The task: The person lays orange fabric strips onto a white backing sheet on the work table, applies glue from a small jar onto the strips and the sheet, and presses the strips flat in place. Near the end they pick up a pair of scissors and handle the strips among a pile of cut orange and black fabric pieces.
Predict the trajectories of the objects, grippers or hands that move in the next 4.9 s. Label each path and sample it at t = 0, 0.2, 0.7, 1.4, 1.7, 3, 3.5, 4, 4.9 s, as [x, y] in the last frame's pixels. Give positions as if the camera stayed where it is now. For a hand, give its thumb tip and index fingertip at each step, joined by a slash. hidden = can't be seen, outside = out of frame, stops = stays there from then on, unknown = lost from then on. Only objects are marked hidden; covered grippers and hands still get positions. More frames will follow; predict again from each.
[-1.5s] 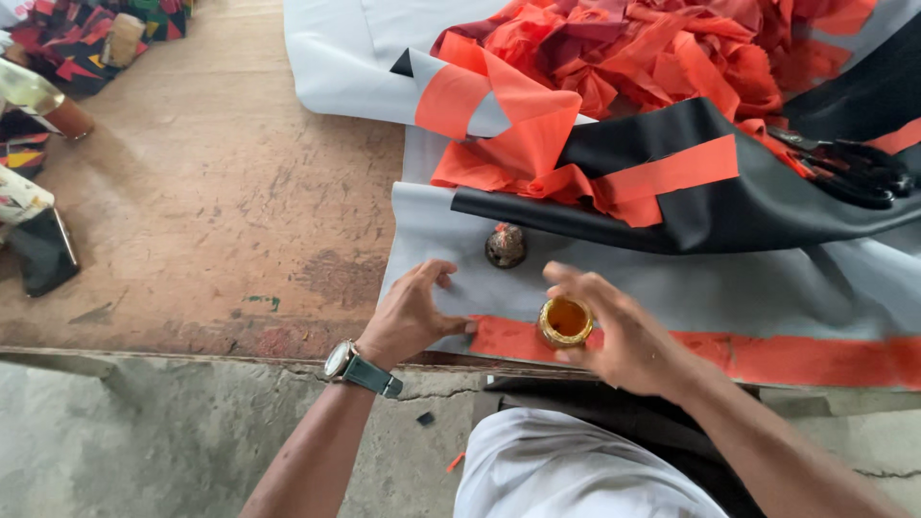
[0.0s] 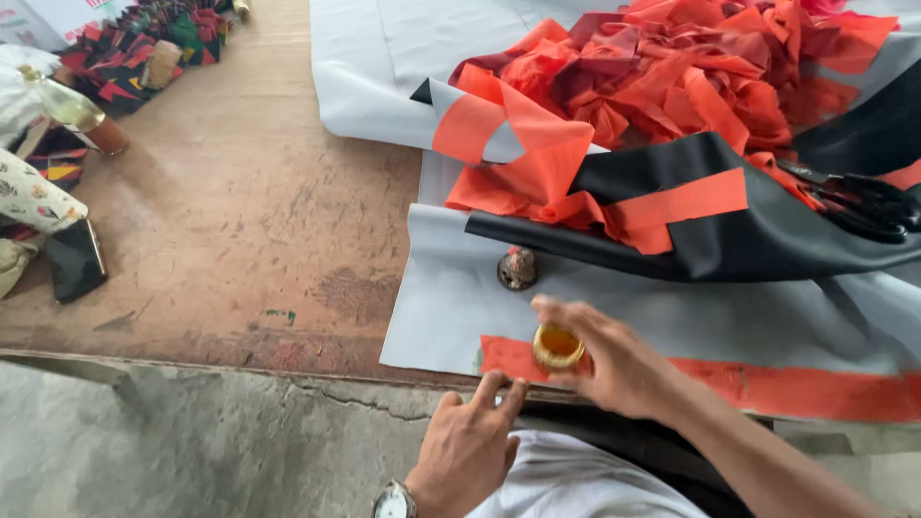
small glass glue jar: [558, 345] [569, 352] [620, 354] [609, 346] [643, 326] [592, 362] [664, 321] [591, 341] [626, 304]
left hand: [515, 446]/[518, 382] [519, 448]/[522, 382] [519, 417]/[515, 385] [580, 463]/[584, 402] [585, 457]/[588, 401] [573, 334]/[587, 287] [550, 360]/[554, 346] [573, 458]/[579, 406] [492, 355]/[488, 340]
right hand: [556, 356]/[555, 292] [566, 363]/[560, 298] [617, 388]/[625, 298] [609, 382]/[618, 291] [635, 360]/[657, 263] [589, 388]/[597, 289] [647, 357]/[693, 254] [588, 369]/[589, 295] [633, 346]/[682, 244]

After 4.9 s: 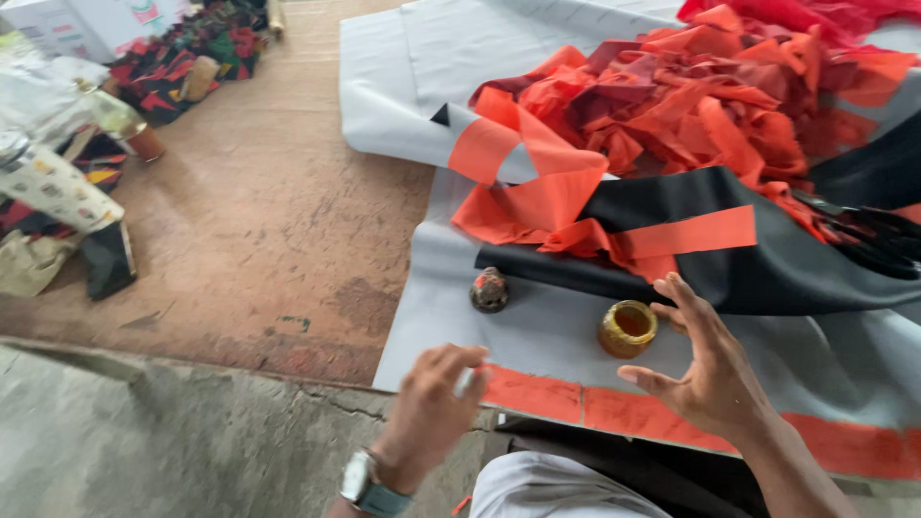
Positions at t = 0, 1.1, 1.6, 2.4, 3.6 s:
black-handled scissors: [861, 233] [880, 193] outside [858, 210] [809, 224]
orange fabric strip: [688, 235] [688, 235] [688, 235] [694, 206] [617, 325]
left hand: [489, 375]/[486, 360] [494, 224]/[496, 200] [585, 234]/[571, 194] [690, 188]/[665, 195] [618, 343]/[632, 258]
right hand: [630, 374]/[681, 275] [829, 221]/[885, 148] outside [763, 266]/[826, 182] [713, 265]/[761, 174]

